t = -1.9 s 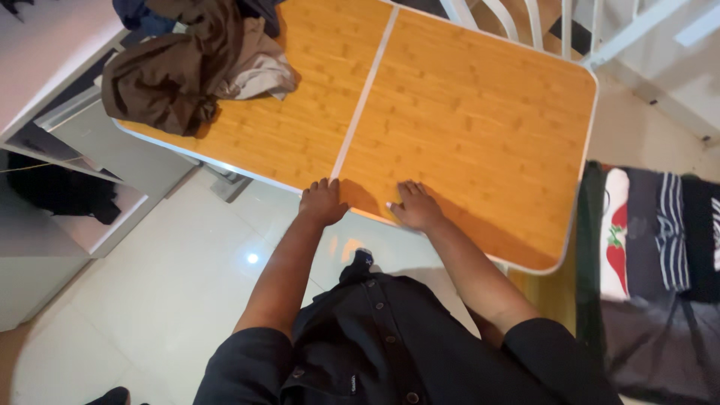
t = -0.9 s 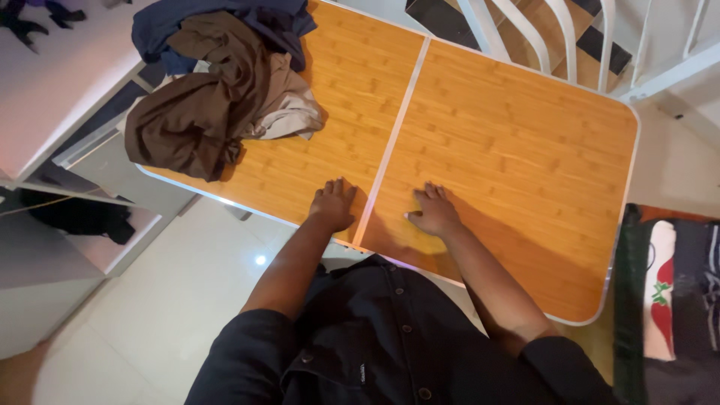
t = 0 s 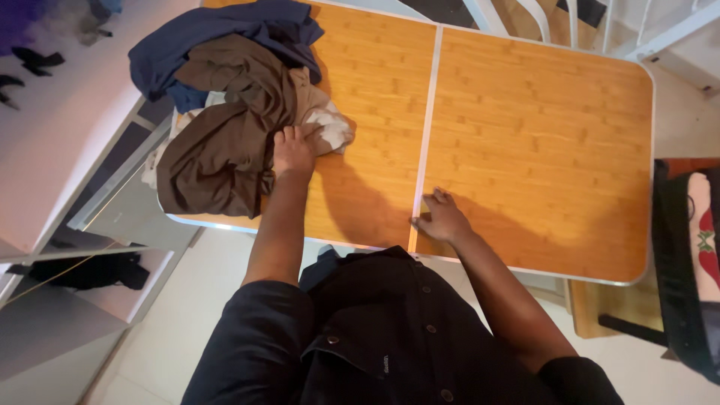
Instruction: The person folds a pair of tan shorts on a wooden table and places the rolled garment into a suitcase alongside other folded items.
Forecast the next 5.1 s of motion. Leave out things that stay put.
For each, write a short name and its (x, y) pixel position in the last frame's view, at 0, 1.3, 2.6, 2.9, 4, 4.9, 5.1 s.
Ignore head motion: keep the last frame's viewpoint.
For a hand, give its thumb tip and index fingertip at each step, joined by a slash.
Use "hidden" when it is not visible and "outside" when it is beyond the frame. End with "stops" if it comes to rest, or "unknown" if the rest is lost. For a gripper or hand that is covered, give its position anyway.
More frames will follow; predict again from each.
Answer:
tan shorts: (315, 118) (399, 126) (440, 140) (420, 136) (436, 147) (491, 144) (586, 162)
brown trousers: (225, 129) (301, 139) (225, 153) stops
left hand: (307, 147)/(304, 134) (315, 182)/(306, 157) (356, 137)/(362, 144) (345, 157)/(332, 138) (378, 114)/(379, 115) (402, 138)/(397, 128) (445, 140)/(444, 126)
right hand: (412, 220)/(427, 195) (425, 120)/(420, 102) (508, 85)/(506, 82) (442, 159)/(453, 157) (528, 116)/(529, 98) (574, 127)/(583, 111) (683, 105)/(695, 90)

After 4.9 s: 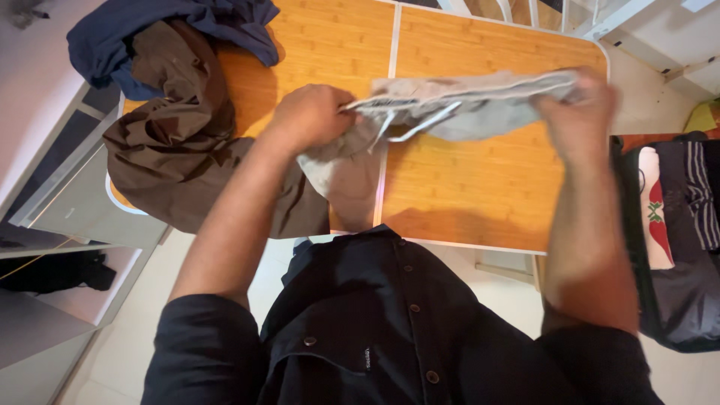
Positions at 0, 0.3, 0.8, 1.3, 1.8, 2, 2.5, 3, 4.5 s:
tan shorts: (428, 115) (514, 124) (536, 119) (402, 123) (405, 140) (394, 174) (391, 180) (399, 168) (409, 154)
left hand: (361, 119)/(357, 109) (400, 118)/(399, 103) (457, 123)/(467, 111) (324, 156)/(308, 158) (327, 177)/(315, 175) (307, 215)/(292, 218) (343, 123)/(315, 101) (341, 106)/(334, 106) (338, 208)/(323, 178)
right hand: (532, 99)/(538, 82) (627, 69)/(636, 53) (576, 35)/(582, 18) (448, 157)/(445, 133) (437, 223)/(443, 203) (441, 242)/(441, 235) (451, 168)/(460, 167) (514, 107)/(525, 90) (487, 168)/(499, 161)

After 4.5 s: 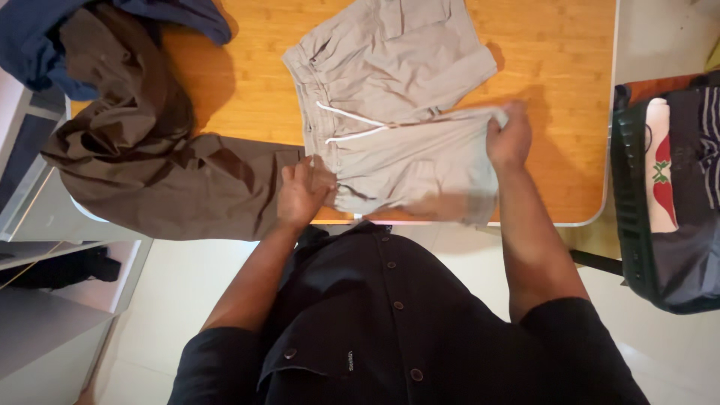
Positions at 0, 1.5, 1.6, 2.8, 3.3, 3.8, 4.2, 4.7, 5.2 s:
tan shorts: (399, 118) (396, 149) (399, 134) (374, 98) (376, 102) (376, 103) (376, 101) (377, 111) (380, 140)
left hand: (328, 189)/(307, 158) (326, 197)/(322, 199) (318, 174)/(318, 178) (285, 122)/(277, 120) (319, 143)/(301, 139) (301, 139)/(282, 150) (357, 149)/(332, 110) (353, 179)/(326, 111) (324, 178)/(316, 104)
right hand: (490, 122)/(505, 111) (529, 187)/(530, 180) (539, 147)/(539, 135) (465, 73)/(477, 59) (469, 91)/(477, 89) (484, 104)/(491, 99) (421, 137)/(419, 112) (415, 171)/(425, 125) (415, 212)/(425, 172)

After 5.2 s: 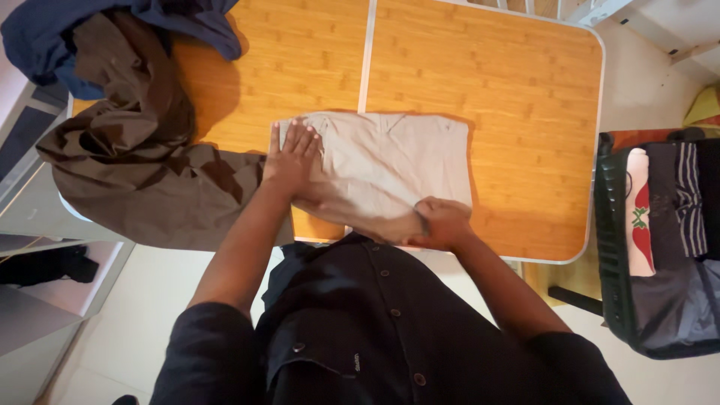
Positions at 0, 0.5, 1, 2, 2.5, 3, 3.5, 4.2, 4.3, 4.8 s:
tan shorts: (377, 171) (371, 173) (369, 174) (365, 171) (365, 171) (361, 171) (391, 153) (396, 157) stops
brown trousers: (140, 146) (140, 146) (140, 146) (140, 146) (140, 146) (129, 155) (126, 164) (118, 156) stops
left hand: (319, 204)/(316, 131) (361, 174)/(351, 127) (355, 188)/(331, 122) (347, 199)/(337, 165) (322, 200)/(304, 160) (270, 216)/(244, 177) (295, 209)/(290, 198) (339, 233)/(337, 173) (341, 232)/(337, 172) (341, 213)/(336, 175)
right hand: (406, 243)/(417, 204) (371, 159)/(367, 126) (383, 164)/(391, 138) (376, 206)/(380, 177) (433, 194)/(447, 169) (387, 241)/(381, 205) (446, 196)/(431, 174) (390, 203)/(400, 172) (418, 193)/(432, 165) (368, 211)/(376, 179)

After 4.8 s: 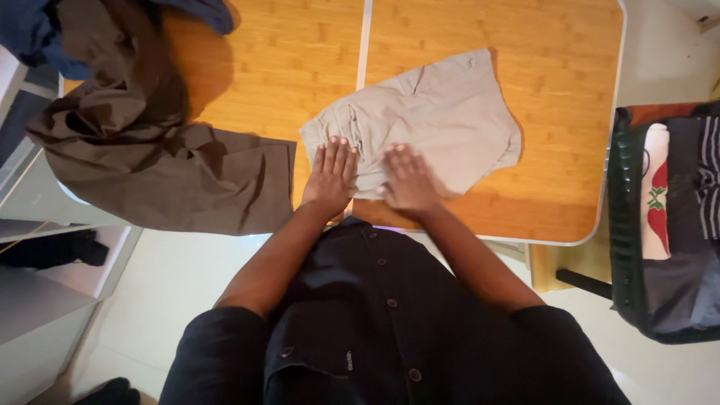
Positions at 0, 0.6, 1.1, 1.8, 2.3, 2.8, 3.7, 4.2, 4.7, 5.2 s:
tan shorts: (414, 127) (371, 136) (365, 129) (372, 133) (369, 132) (363, 133) (367, 129) (378, 127) (377, 119) (377, 119)
left hand: (357, 187)/(352, 148) (297, 169)/(297, 133) (357, 213)/(366, 181) (386, 202)/(391, 190) (381, 210)/(381, 202) (379, 216)/(375, 208) (362, 167)/(341, 133) (370, 158)/(352, 111) (368, 156)/(346, 107) (328, 166)/(313, 120)
right hand: (385, 185)/(393, 151) (469, 172)/(497, 150) (451, 182)/(464, 173) (467, 189)/(465, 187) (459, 187)/(453, 187) (458, 189)/(455, 191) (416, 186)/(432, 160) (384, 162)/(391, 131) (418, 156)/(436, 125) (427, 157)/(446, 126)

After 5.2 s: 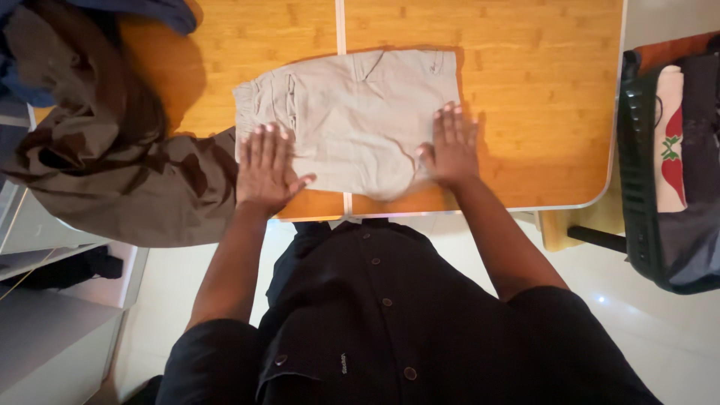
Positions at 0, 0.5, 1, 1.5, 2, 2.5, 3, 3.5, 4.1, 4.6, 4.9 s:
tan shorts: (352, 121) (348, 128) (345, 135) (347, 140) (353, 158) (359, 158) (358, 159) (363, 157) stops
left hand: (314, 175)/(292, 128) (334, 206)/(331, 171) (291, 183)/(293, 168) (293, 175)/(289, 171) (307, 180)/(300, 179) (310, 186)/(301, 183) (314, 192)/(295, 187) (374, 174)/(364, 162) (362, 161)/(350, 156) (362, 165)/(352, 157) (365, 169)/(352, 158)
right hand: (419, 149)/(437, 114) (388, 190)/(381, 177) (398, 181)/(392, 167) (416, 166)/(414, 160) (421, 193)/(428, 175) (444, 169)/(440, 160) (439, 158)/(444, 157) (444, 169)/(451, 163) (463, 153)/(465, 149) (429, 180)/(429, 166) (405, 191)/(412, 157)

